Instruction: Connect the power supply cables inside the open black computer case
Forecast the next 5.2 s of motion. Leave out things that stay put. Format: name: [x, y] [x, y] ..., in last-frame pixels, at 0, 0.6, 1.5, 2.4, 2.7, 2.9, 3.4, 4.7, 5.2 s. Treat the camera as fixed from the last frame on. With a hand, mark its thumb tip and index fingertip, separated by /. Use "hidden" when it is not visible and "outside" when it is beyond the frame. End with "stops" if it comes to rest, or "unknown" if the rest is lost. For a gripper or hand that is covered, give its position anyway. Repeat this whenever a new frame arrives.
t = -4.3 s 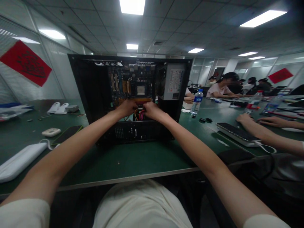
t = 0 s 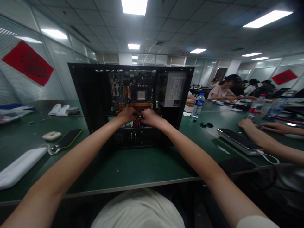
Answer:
right hand: [142, 120]/[142, 118] [143, 120]/[142, 118] [143, 120]/[143, 118] [141, 117]/[141, 113] [140, 118]/[140, 112] [140, 117]/[141, 113] [141, 116]/[141, 112] [141, 115]/[139, 112] [141, 115]/[138, 112]

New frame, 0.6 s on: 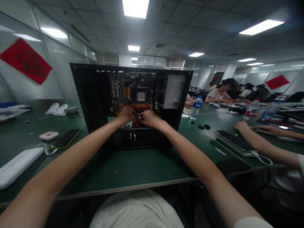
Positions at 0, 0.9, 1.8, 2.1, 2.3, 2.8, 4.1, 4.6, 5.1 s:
right hand: [142, 122]/[141, 119] [142, 121]/[142, 120] [141, 118]/[140, 115] [139, 119]/[139, 114] [140, 119]/[140, 114] [141, 117]/[140, 113] [140, 117]/[138, 113] [140, 116]/[137, 113] [145, 117]/[140, 114]

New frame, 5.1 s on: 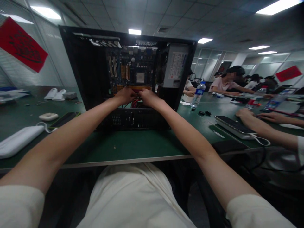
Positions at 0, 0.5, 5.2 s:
multicolored power supply cable bundle with black connector: [135, 101] [136, 101] [140, 86]
left hand: [135, 99]/[137, 99] [135, 99]/[137, 100] [147, 86]/[151, 87]

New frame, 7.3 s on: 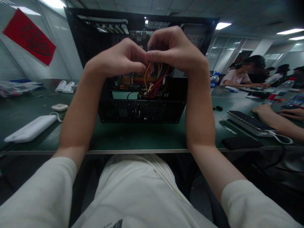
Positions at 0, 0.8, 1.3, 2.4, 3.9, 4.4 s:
multicolored power supply cable bundle with black connector: [155, 79] [153, 79] [157, 76] [155, 77] [152, 76] [146, 77]
right hand: [143, 62]/[150, 58] [141, 59]/[148, 61] [140, 44]/[153, 59] [152, 67]/[148, 57] [148, 67]/[143, 58] [142, 65]/[139, 57]

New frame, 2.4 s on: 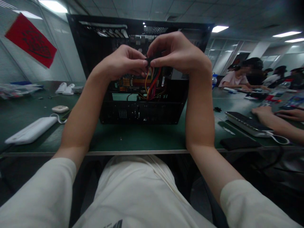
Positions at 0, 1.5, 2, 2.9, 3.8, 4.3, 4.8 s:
multicolored power supply cable bundle with black connector: [153, 79] [150, 79] [145, 79] [148, 76] [144, 75] [143, 77] [141, 75]
left hand: [147, 67]/[149, 67] [145, 71]/[148, 66] [146, 70]/[154, 62] [147, 70]/[151, 50] unknown
right hand: [151, 70]/[147, 60] [147, 70]/[142, 61] [142, 68]/[139, 60] [143, 56]/[142, 58] [139, 55]/[135, 53] [145, 56]/[141, 55] [145, 54]/[142, 52]

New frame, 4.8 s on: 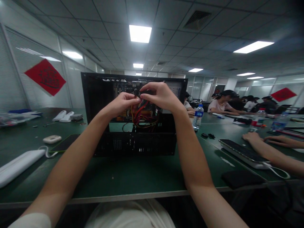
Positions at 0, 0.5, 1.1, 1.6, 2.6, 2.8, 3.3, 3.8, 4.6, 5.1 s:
multicolored power supply cable bundle with black connector: [138, 111] [139, 112] [139, 110] [139, 113] [138, 116] [140, 116] [142, 114] [142, 113] [145, 106] [147, 105]
left hand: [142, 103]/[136, 109] [141, 105]/[138, 108] [142, 106]/[141, 108] [141, 111]/[141, 112] [138, 113]/[141, 110] [141, 114]/[143, 112] [143, 108]/[143, 109] [146, 108]/[143, 110] [137, 93]/[139, 94] [138, 100]/[143, 94]
right hand: [141, 97]/[139, 95] [140, 98]/[137, 96] [140, 98]/[139, 95] [140, 101]/[139, 97] [138, 106]/[137, 102] [139, 105]/[138, 101] [141, 103]/[141, 99] [141, 100]/[142, 97] [143, 91]/[144, 90] [141, 92]/[142, 90]

